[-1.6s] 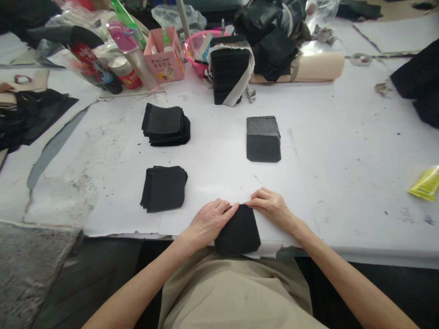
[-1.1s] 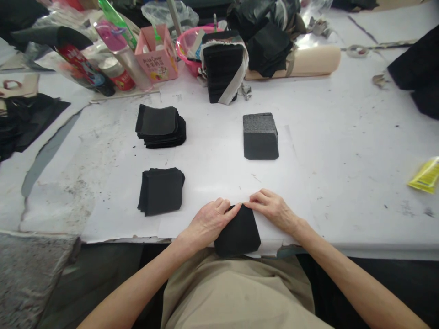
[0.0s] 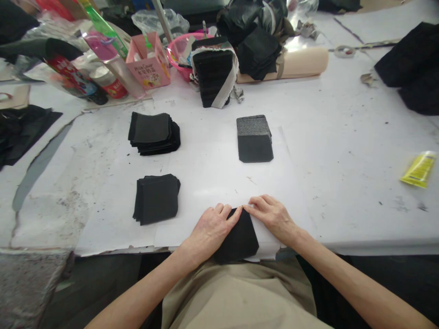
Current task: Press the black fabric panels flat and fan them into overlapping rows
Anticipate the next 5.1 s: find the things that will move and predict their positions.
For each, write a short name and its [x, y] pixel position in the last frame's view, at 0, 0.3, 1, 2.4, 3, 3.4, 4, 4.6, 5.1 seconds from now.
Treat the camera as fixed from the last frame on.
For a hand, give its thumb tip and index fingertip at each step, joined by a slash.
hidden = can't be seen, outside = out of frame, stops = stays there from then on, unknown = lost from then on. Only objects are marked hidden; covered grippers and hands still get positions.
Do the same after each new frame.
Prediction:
black fabric panel: [235, 235] [235, 234] [232, 235] [221, 233] [161, 197] [163, 198] [161, 197] [157, 200] [157, 199]
black fabric panel: [255, 148] [255, 148] [255, 148] [255, 148] [255, 148] [255, 148] [254, 145] [250, 151] [253, 162]
left hand: [226, 221]/[240, 208] [226, 222]/[239, 209] [203, 232]/[210, 222] [213, 221]/[211, 225] [139, 201]/[136, 194] [141, 204]/[146, 194] [139, 206]/[147, 195] [147, 207]/[153, 194] [251, 188]/[252, 173]
right hand: [253, 211]/[243, 207] [256, 206]/[244, 204] [254, 211]/[240, 208] [237, 204]/[240, 202] [247, 179]/[247, 171] [256, 163]/[251, 157] [251, 157]/[252, 154] [262, 156]/[263, 155] [271, 165]/[269, 166]

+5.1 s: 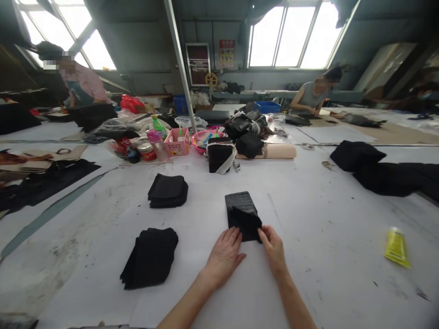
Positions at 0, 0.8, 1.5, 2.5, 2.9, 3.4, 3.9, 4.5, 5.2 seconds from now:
black fabric panel: [246, 224] [223, 290] [224, 300] [225, 303] stops
left hand: [244, 252]/[244, 235] [206, 280]/[207, 284] [208, 272]/[212, 266] [209, 278]/[212, 275] [209, 278]/[213, 275] [210, 279]/[215, 274] [209, 278]/[215, 272] [204, 279]/[211, 275] [204, 280]/[211, 274]
right hand: [260, 229]/[260, 229] [221, 327]/outside [227, 267]/[228, 269] [230, 272]/[222, 273] [230, 272]/[221, 273] [230, 272]/[221, 273] [229, 275]/[219, 272] [231, 274]/[222, 272] [237, 271]/[229, 270]

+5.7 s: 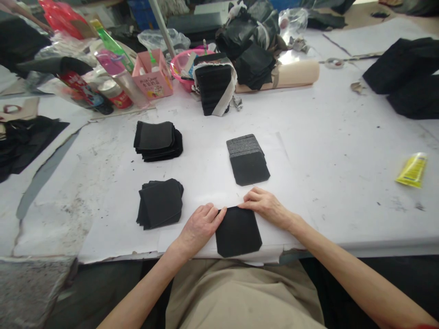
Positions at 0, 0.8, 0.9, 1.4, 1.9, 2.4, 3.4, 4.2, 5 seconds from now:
black fabric panel: [237, 231] [238, 231] [238, 231] [238, 232] [239, 232] [238, 232] [231, 234] [162, 205] [155, 208]
black fabric panel: [250, 168] [250, 168] [250, 168] [250, 168] [250, 168] [250, 168] [250, 168] [248, 167] [303, 157]
left hand: [216, 219]/[225, 209] [212, 221]/[222, 212] [215, 220]/[223, 211] [222, 216]/[233, 207] [223, 218]/[237, 206] [211, 223]/[219, 213] [226, 219]/[223, 222] [142, 210]/[136, 202] [243, 197]/[246, 184]
right hand: [247, 206]/[240, 207] [255, 207]/[244, 206] [257, 207]/[246, 206] [265, 203]/[252, 203] [253, 207]/[241, 204] [255, 210]/[242, 208] [237, 208]/[238, 209] [253, 179]/[250, 178] [315, 160]/[309, 166]

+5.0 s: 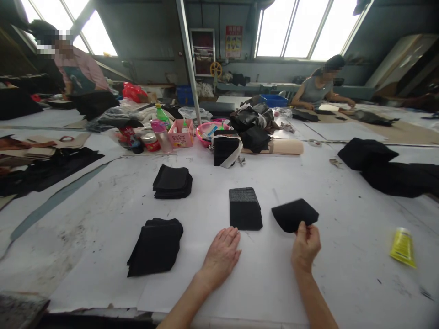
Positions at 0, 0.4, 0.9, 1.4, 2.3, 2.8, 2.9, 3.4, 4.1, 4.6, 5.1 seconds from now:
black fabric panel: [294, 216] [228, 269] [221, 293] stops
left hand: [240, 249]/[243, 234] [205, 249]/[210, 246] [206, 272]/[207, 274] [205, 269]/[206, 265] [206, 273]/[209, 271] [206, 274]/[209, 268] [206, 274]/[209, 269] [208, 274]/[212, 265] [207, 274]/[215, 264] [208, 276]/[218, 264] [209, 277]/[220, 263]
right hand: [304, 221]/[301, 225] [240, 293]/[231, 296] [226, 309]/[223, 317] [221, 262]/[223, 263] [225, 267]/[219, 267] [225, 268]/[219, 267] [225, 267]/[219, 266] [225, 265]/[219, 264] [227, 266]/[222, 265] [230, 265]/[226, 265] [232, 266]/[227, 265]

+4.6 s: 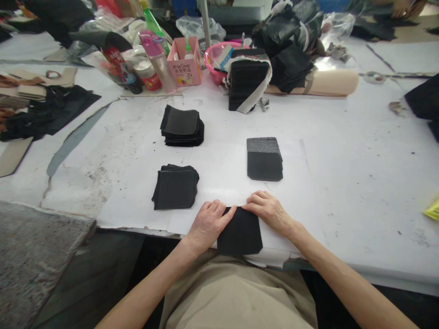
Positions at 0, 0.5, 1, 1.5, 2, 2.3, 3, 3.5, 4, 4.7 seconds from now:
left hand: [226, 216]/[235, 207] [227, 217]/[237, 207] [220, 217]/[227, 211] [216, 219]/[223, 212] [228, 214]/[241, 206] [227, 215]/[242, 207] [218, 219]/[228, 209] [212, 221]/[219, 213] [204, 222]/[209, 219] [231, 209]/[229, 212]
right hand: [248, 209]/[243, 209] [250, 211]/[244, 209] [253, 209]/[246, 209] [259, 209]/[250, 209] [261, 209]/[251, 208] [257, 211]/[246, 207] [270, 211]/[257, 207] [254, 211]/[242, 206] [248, 207]/[243, 202] [252, 200]/[256, 203]

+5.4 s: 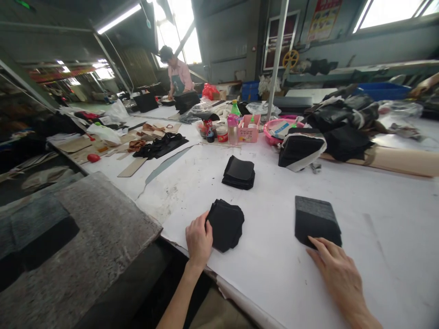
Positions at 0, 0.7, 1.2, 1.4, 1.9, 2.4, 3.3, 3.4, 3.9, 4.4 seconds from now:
black fabric panel: [318, 230] [319, 229] [321, 229] [319, 231] [370, 240] [296, 282] [291, 292] stops
left hand: [208, 222]/[211, 214] [209, 216]/[209, 211] [212, 227]/[214, 220] [234, 231]/[238, 224] [307, 251]/[307, 235] [274, 239]/[276, 241] [274, 259]/[279, 254] [275, 259]/[278, 257] [275, 264]/[276, 264] [274, 265]/[278, 263]
right hand: [311, 251]/[310, 238] [319, 245]/[318, 244] [320, 245]/[319, 244] [320, 249]/[316, 243] [395, 261]/[389, 262] [302, 317]/[293, 318] [293, 260]/[293, 266] [293, 260]/[293, 266] [297, 269]/[286, 263] [296, 271]/[286, 264]

